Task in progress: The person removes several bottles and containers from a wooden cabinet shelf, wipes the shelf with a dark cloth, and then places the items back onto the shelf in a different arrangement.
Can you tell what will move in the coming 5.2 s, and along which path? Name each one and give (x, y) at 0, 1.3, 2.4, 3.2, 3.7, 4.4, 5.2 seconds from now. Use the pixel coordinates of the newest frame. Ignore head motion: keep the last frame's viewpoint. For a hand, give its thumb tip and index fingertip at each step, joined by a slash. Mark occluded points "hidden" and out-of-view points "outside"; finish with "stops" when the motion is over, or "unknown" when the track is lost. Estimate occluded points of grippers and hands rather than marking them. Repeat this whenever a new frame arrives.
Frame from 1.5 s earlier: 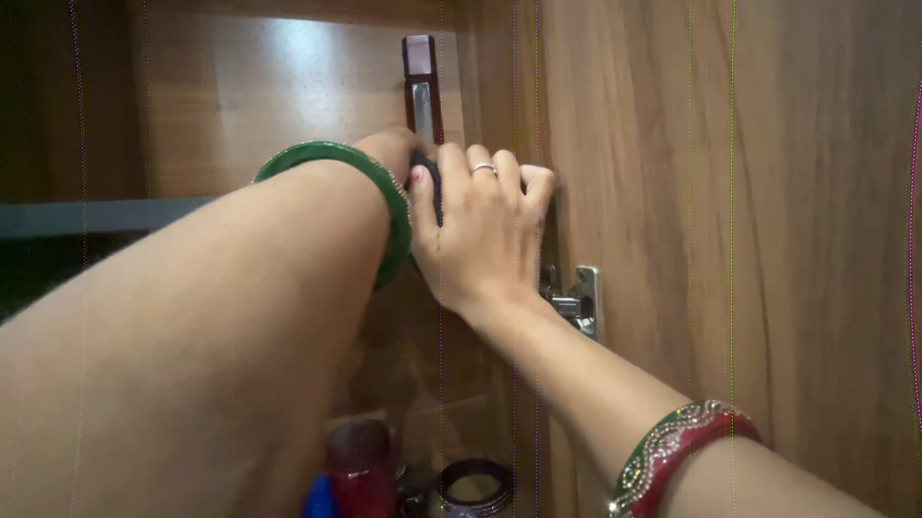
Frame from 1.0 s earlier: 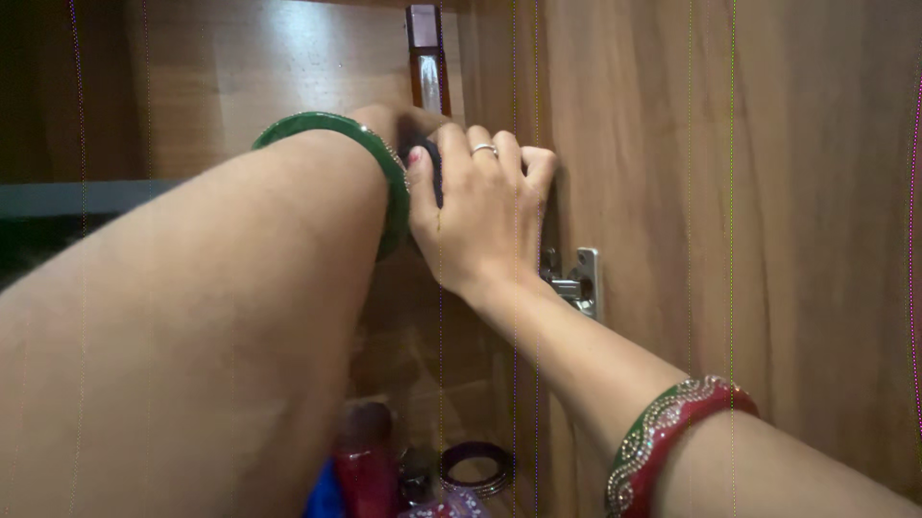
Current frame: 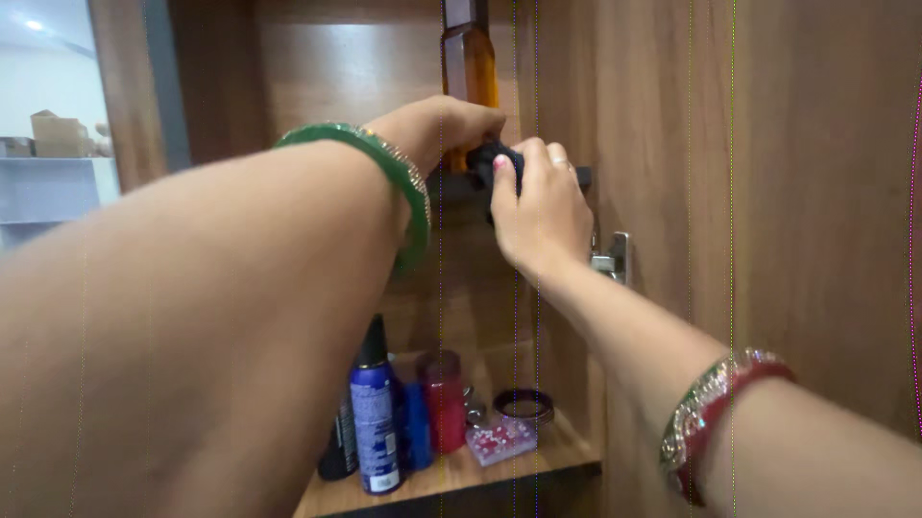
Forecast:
amber bottle with dark square cap: (470, 83) (467, 371) (457, 398) (444, 397) (446, 399) (467, 401) (458, 351)
dark cloth: (493, 167) (502, 374) (493, 386) (514, 412) (525, 412) (519, 418) (536, 340)
left hand: (500, 131)/(491, 148) (484, 429)/(453, 410) (475, 453)/(436, 440) (472, 453)/(421, 432) (478, 461)/(419, 426) (498, 459)/(443, 431) (533, 357)/(486, 330)
right hand: (501, 162)/(515, 160) (509, 352)/(500, 352) (499, 365)/(493, 367) (522, 383)/(521, 382) (534, 383)/(530, 382) (526, 388)/(524, 390) (548, 315)/(548, 313)

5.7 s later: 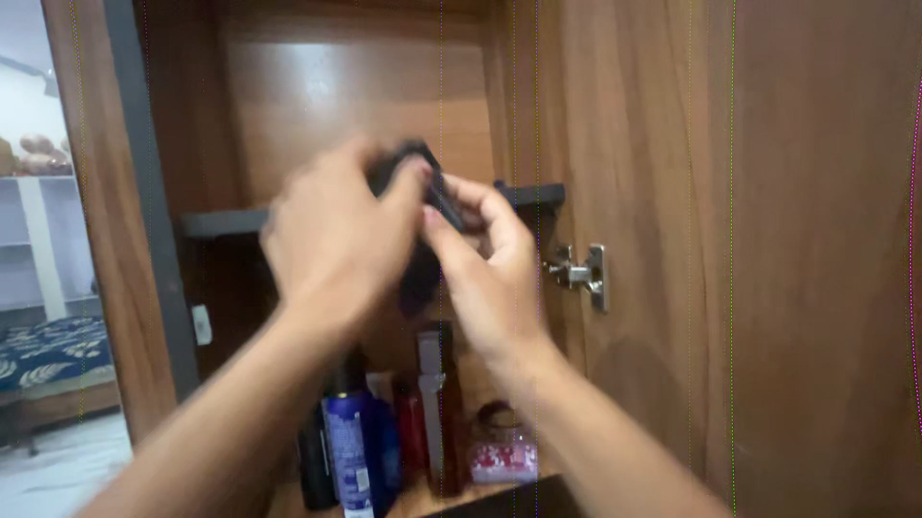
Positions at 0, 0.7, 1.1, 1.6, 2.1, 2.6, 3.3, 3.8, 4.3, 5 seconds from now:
dark cloth: (418, 209) (335, 177) (319, 169) hidden hidden hidden hidden hidden hidden hidden
left hand: (417, 167)/(388, 163) (323, 196)/(321, 190) (319, 183)/(311, 128) (330, 192)/(329, 187) (334, 194)/(334, 191) (336, 191)/(332, 186) (333, 199)/(327, 194) stops
right hand: (430, 207)/(433, 186) (420, 170)/(440, 163) (439, 176)/(454, 180) (444, 171)/(454, 163) (460, 167)/(465, 146) (476, 165)/(499, 140) (468, 172)/(473, 141) (452, 157)/(448, 137) (440, 168)/(452, 152) (434, 165)/(448, 154)

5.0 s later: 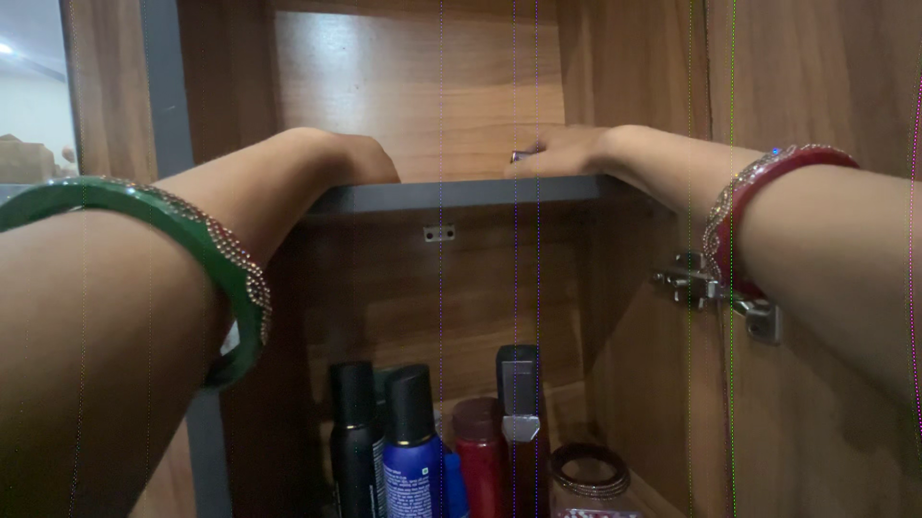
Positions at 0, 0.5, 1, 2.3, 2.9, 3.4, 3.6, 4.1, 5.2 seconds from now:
dark cloth: hidden hidden hidden (378, 201) (487, 190) (537, 202) (548, 200) (466, 201) (317, 216)
small cosmetic tubes, one with a silver tip: (521, 157) (543, 133) (546, 143) (584, 111) (589, 96) (592, 97) (592, 99) (579, 105) (572, 124)
left hand: (394, 213)/(385, 206) (392, 211)/(384, 205) (389, 212)/(386, 208) (472, 188)/(443, 213) (560, 178)/(535, 206) (566, 217)/(545, 225) (575, 210)/(553, 216) (544, 173)/(505, 212) (405, 201)/(373, 209)
right hand: (509, 176)/(521, 165) (517, 145)/(560, 148) (521, 157)/(554, 180) (559, 102)/(568, 152) (567, 94)/(568, 139) (571, 92)/(567, 141) (570, 93)/(571, 139) (552, 99)/(557, 148) (544, 129)/(560, 173)

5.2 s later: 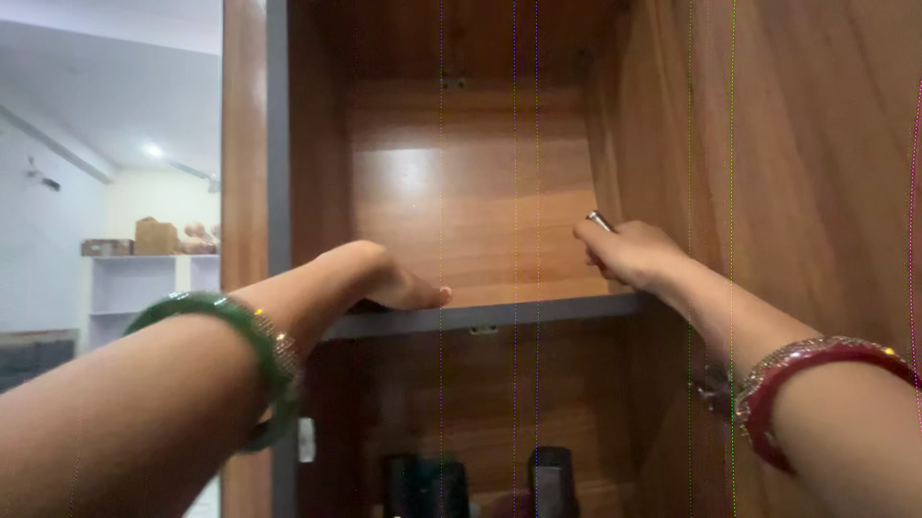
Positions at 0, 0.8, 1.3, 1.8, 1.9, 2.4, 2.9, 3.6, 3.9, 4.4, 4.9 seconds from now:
dark cloth: (375, 307) (535, 288) (534, 291) (503, 298) (510, 283) (498, 290) (486, 297) (489, 290) (490, 287) (485, 299) (477, 302)
left hand: (450, 295)/(422, 298) (588, 289)/(575, 309) (602, 293)/(578, 304) (569, 280)/(529, 305) (581, 282)/(542, 305) (578, 302)/(544, 319) (560, 287)/(532, 317) (564, 297)/(534, 317) (557, 281)/(531, 304) (537, 279)/(507, 293) (543, 297)/(518, 306)

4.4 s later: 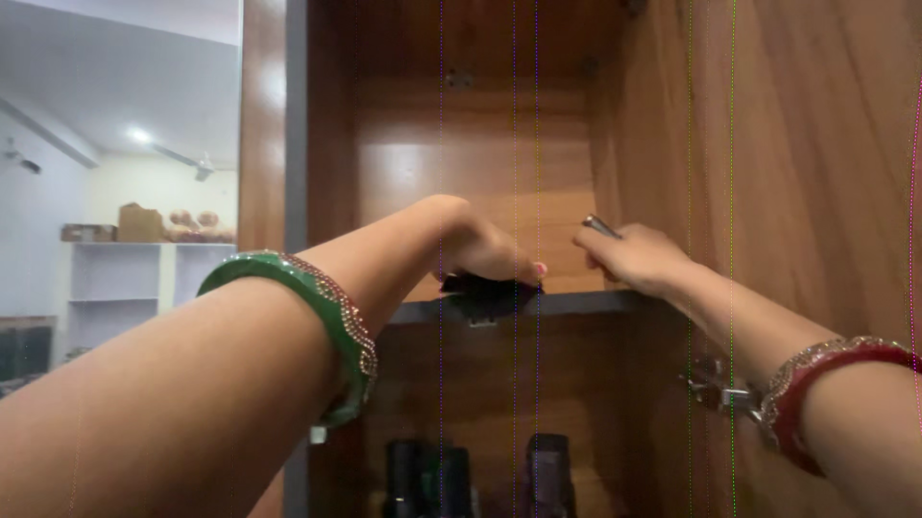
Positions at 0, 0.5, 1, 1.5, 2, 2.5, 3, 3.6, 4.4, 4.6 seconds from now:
dark cloth: (490, 295) (482, 297) (475, 299) (475, 286) (450, 289) (450, 294) (433, 290) (410, 286) (369, 290) (372, 289)
small cosmetic tubes, one with a silver tip: (601, 230) (597, 218) (594, 235) (591, 231) (583, 237) (585, 252) (588, 245) (580, 246) stops
left hand: (544, 277)/(512, 289) (548, 295)/(521, 303) (525, 283)/(505, 296) (506, 293)/(490, 297) (490, 292)/(477, 292) (471, 293)/(462, 294) (448, 295)/(441, 293) (420, 276)/(410, 276) (404, 293)/(389, 294) (412, 289)/(394, 288)
right hand: (579, 236)/(599, 270) (577, 231)/(600, 266) (574, 244)/(596, 274) (569, 239)/(595, 274) (561, 247)/(588, 272) (561, 262)/(610, 281) stops

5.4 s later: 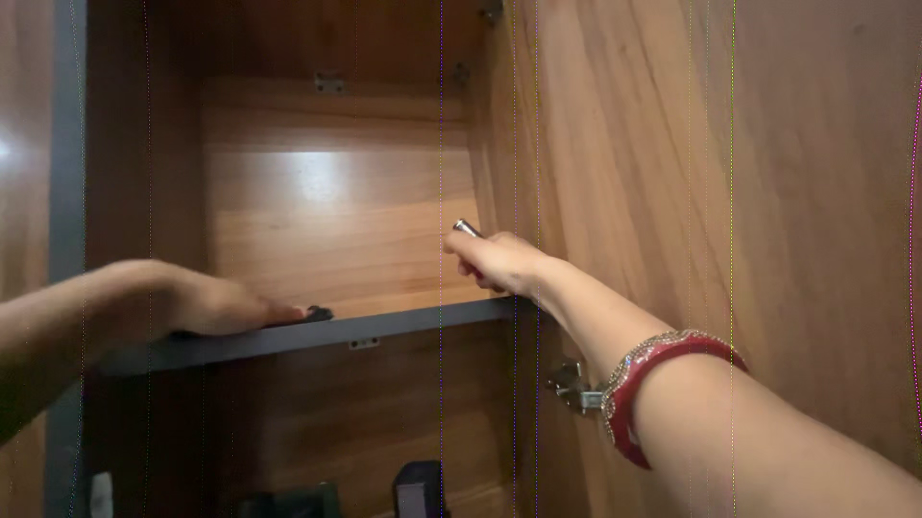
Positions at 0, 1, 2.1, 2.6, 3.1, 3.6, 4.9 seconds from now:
dark cloth: (295, 318) (393, 305) (436, 332) (264, 342) (457, 306) (455, 288) (490, 456)
small cosmetic tubes, one with a silver tip: (468, 233) (477, 225) (477, 232) (475, 229) (469, 216) (463, 226) (558, 409)
left hand: (305, 309)/(288, 318) (450, 296)/(439, 281) (472, 288)/(471, 289) (304, 310)/(294, 310) (473, 279)/(464, 297) (470, 298)/(454, 304) (513, 397)/(506, 395)
right hand: (446, 246)/(469, 277) (456, 233)/(471, 266) (453, 240)/(466, 268) (453, 241)/(470, 270) (448, 230)/(462, 258) (447, 236)/(461, 265) (532, 397)/(525, 439)

